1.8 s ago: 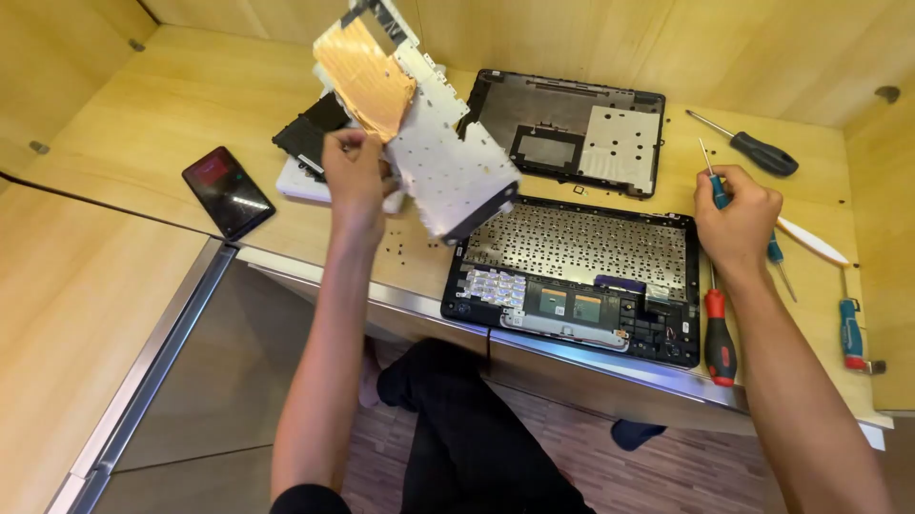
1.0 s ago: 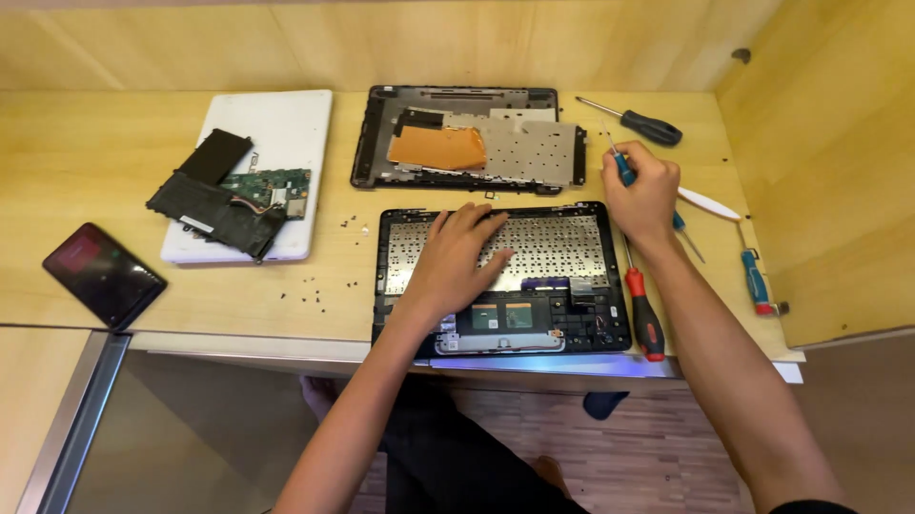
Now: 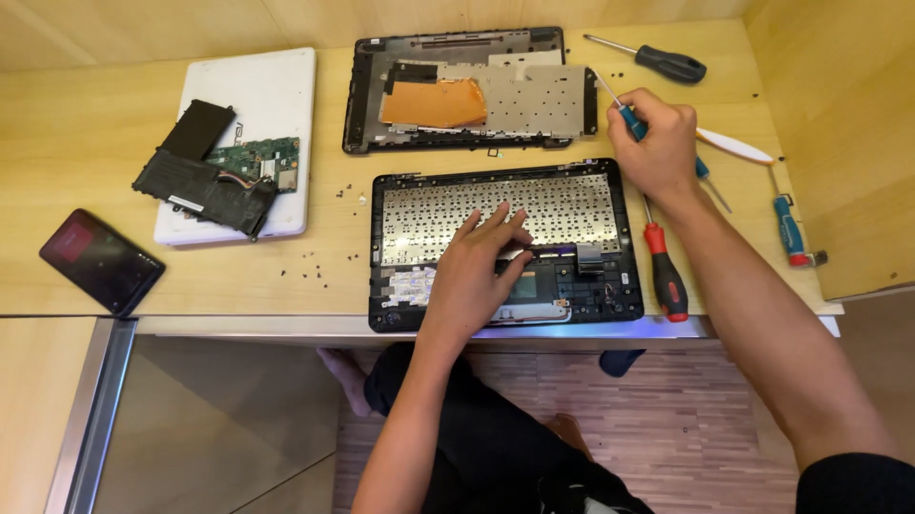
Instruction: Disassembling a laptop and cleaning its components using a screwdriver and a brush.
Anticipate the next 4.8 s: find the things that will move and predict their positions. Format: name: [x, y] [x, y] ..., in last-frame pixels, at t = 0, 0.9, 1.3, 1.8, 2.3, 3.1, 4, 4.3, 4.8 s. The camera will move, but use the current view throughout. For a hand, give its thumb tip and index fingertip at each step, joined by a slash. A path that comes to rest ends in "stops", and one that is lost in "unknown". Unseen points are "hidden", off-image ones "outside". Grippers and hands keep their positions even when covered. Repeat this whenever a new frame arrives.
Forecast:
small teal screwdriver with red cap: [632, 121] [612, 114] [621, 121] [593, 142] [594, 143] [594, 141] [564, 231] [545, 245] [543, 207]
left hand: [530, 258]/[527, 249] [432, 287]/[430, 271] [487, 294]/[478, 259] [494, 276]/[475, 265] [499, 276]/[487, 266] [502, 283]/[504, 269] [510, 284]/[499, 268] stops
right hand: [613, 109]/[611, 117] [597, 120]/[610, 103] [603, 113]/[612, 116] [582, 136]/[586, 140] [581, 135]/[584, 140] [586, 135]/[579, 127] [568, 213]/[559, 223] [553, 234]/[563, 235] [536, 211]/[543, 221]

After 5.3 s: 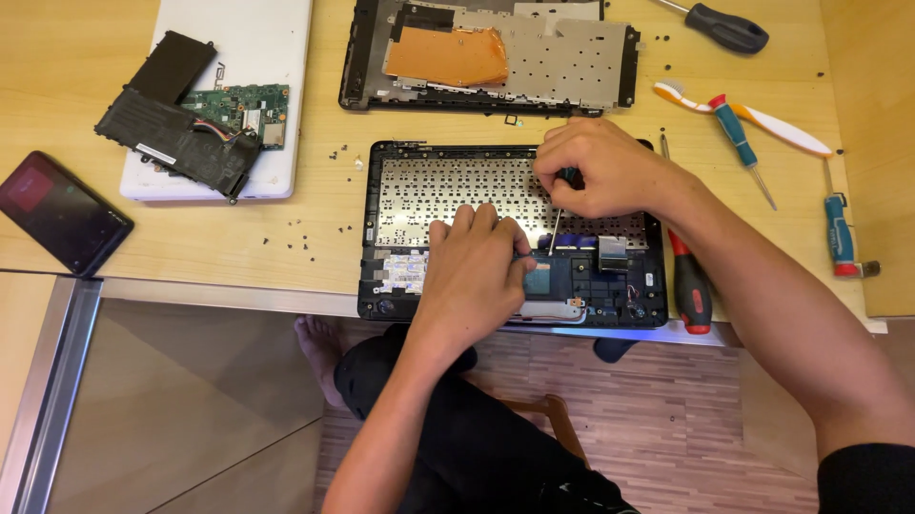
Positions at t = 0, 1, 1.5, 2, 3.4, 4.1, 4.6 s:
small teal screwdriver with red cap: [565, 186] [592, 81] [564, 111] [568, 107] [714, 198] stops
black touchpad module: [535, 278] [419, 191] [74, 118] [198, 77] [229, 81] stops
orange and white toothbrush: [746, 114] [746, 114] [746, 114] [746, 114] [745, 125] [659, 117] [413, 253]
left hand: [522, 263]/[518, 260] [387, 189]/[381, 187] [118, 145]/[9, 121] [182, 88]/[106, 31] [500, 330]/[511, 297] [428, 362]/[404, 364] [393, 321]/[372, 292]
right hand: [553, 187]/[560, 200] [579, 98]/[587, 61] [562, 122]/[554, 111] [558, 120]/[549, 97] [761, 132]/[734, 107] [673, 118]/[685, 102] [465, 235]/[461, 241]

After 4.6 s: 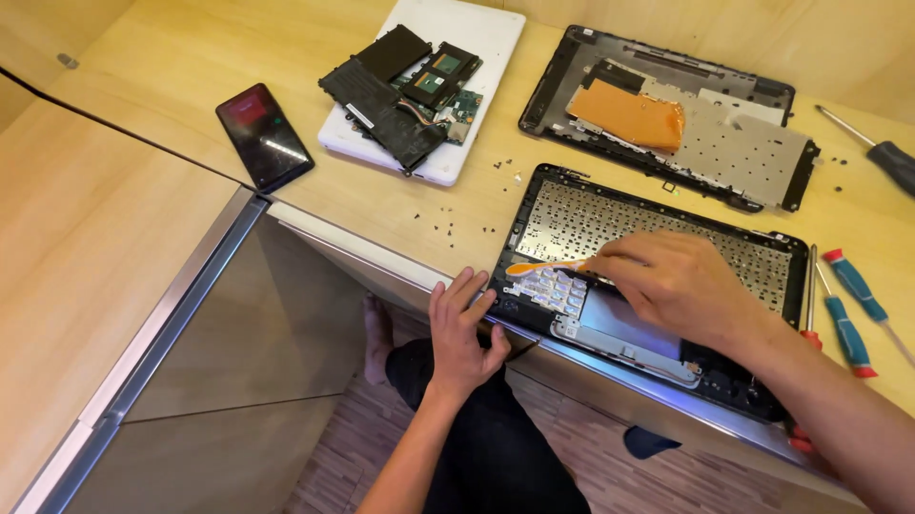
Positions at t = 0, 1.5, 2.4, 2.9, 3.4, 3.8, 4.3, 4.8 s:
orange and white toothbrush: [583, 266] [586, 259] [599, 254] [610, 253] [608, 254] [620, 256] [629, 258] [607, 228]
left hand: [500, 322]/[494, 290] [496, 317]/[494, 288] [506, 319]/[520, 289] [507, 323]/[503, 295] [510, 323]/[504, 295] [513, 328]/[511, 293] [517, 323]/[511, 293] [519, 322]/[512, 292]
right hand: [608, 269]/[599, 273] [617, 269]/[605, 273] [624, 254]/[630, 272] [633, 254]/[642, 268] [632, 256]/[630, 268] [651, 258]/[651, 273] [670, 257]/[634, 262] [634, 238]/[630, 248]

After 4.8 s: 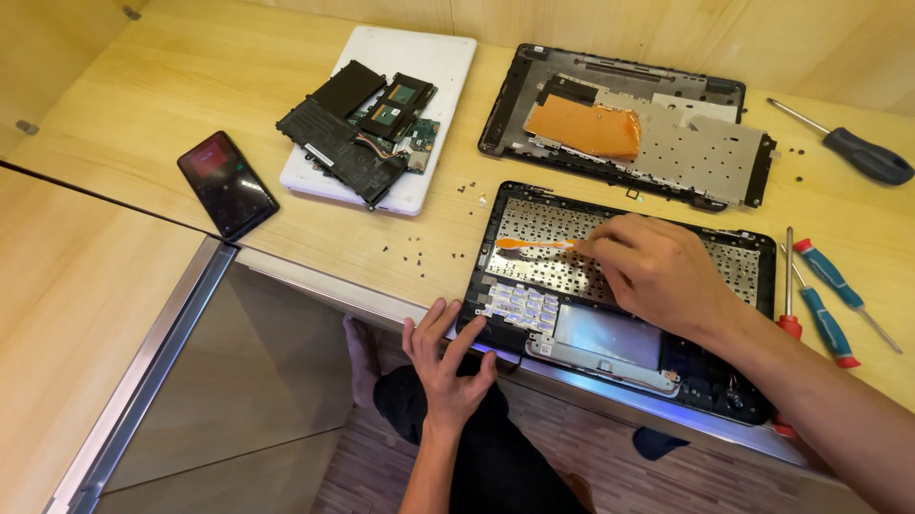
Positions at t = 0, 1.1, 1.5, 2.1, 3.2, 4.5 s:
orange and white toothbrush: [572, 244] [685, 208] [694, 211] [702, 207] [669, 217] [735, 213]
left hand: [496, 347]/[485, 318] [549, 290]/[551, 244] [550, 292]/[550, 244] [552, 294]/[550, 247] [552, 294]/[546, 247] [547, 278]/[548, 243]
right hand: [600, 251]/[597, 262] [702, 212]/[702, 209] [712, 214]/[709, 214] [725, 210]/[708, 216] [689, 220]/[673, 228] [767, 216]/[750, 222]

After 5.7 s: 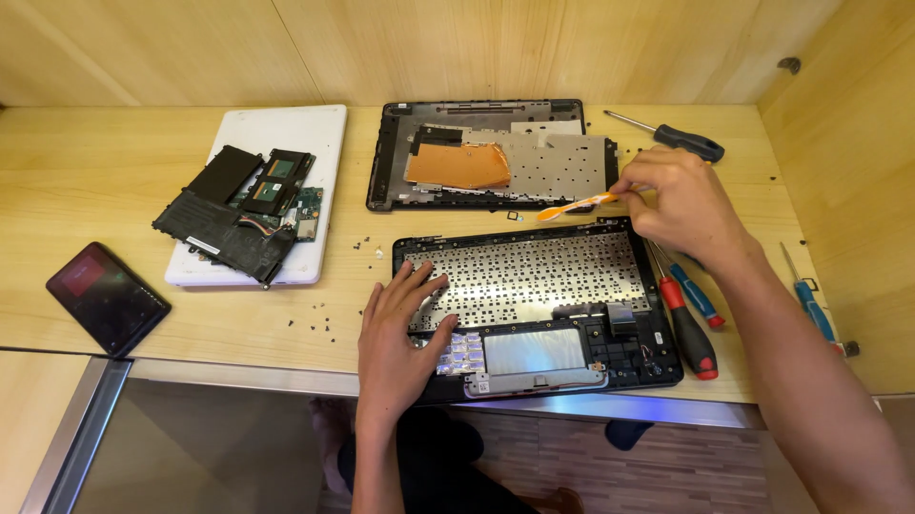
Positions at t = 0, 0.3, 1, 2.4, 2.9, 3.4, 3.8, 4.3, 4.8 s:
orange and white toothbrush: [608, 197] [626, 207] [584, 217] [529, 224] [509, 228] [500, 233] [493, 226] stops
left hand: [454, 313]/[449, 281] [454, 312]/[450, 280] [456, 320]/[449, 284] [485, 300]/[476, 281] [499, 306]/[493, 262] [501, 303]/[493, 265] [503, 302]/[492, 265] [509, 302]/[492, 263] [511, 303]/[495, 261]
right hand: [629, 193]/[619, 197] [655, 199]/[637, 204] [603, 214]/[593, 224] [542, 224]/[533, 225] [552, 229]/[510, 223] [544, 236]/[511, 235] [543, 222]/[509, 226] [546, 233]/[514, 234] [543, 232]/[496, 230]

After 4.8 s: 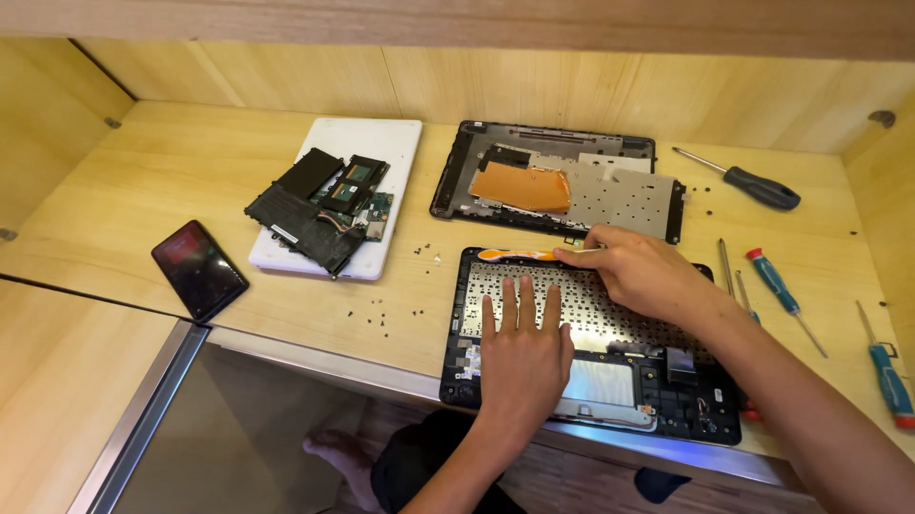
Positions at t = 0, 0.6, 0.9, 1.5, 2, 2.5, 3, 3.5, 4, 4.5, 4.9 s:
orange and white toothbrush: [552, 256] [556, 261] [537, 262] [625, 262] [747, 345] [740, 386] [722, 416] [730, 417] [729, 436] [732, 459] [739, 464]
left hand: [566, 329]/[555, 286] [576, 331]/[557, 287] [577, 332]/[555, 287] [572, 329]/[561, 290] [559, 323]/[549, 288] [635, 351]/[616, 284] [643, 356]/[647, 314] stops
right hand: [604, 263]/[556, 255] [612, 271]/[558, 260] [594, 269]/[540, 261] [695, 251]/[626, 262] [796, 392]/[765, 358] [771, 431]/[758, 390] [746, 485]/[729, 447] [761, 468]/[741, 426] [756, 491]/[740, 444] outside/[745, 476] outside/[752, 480]

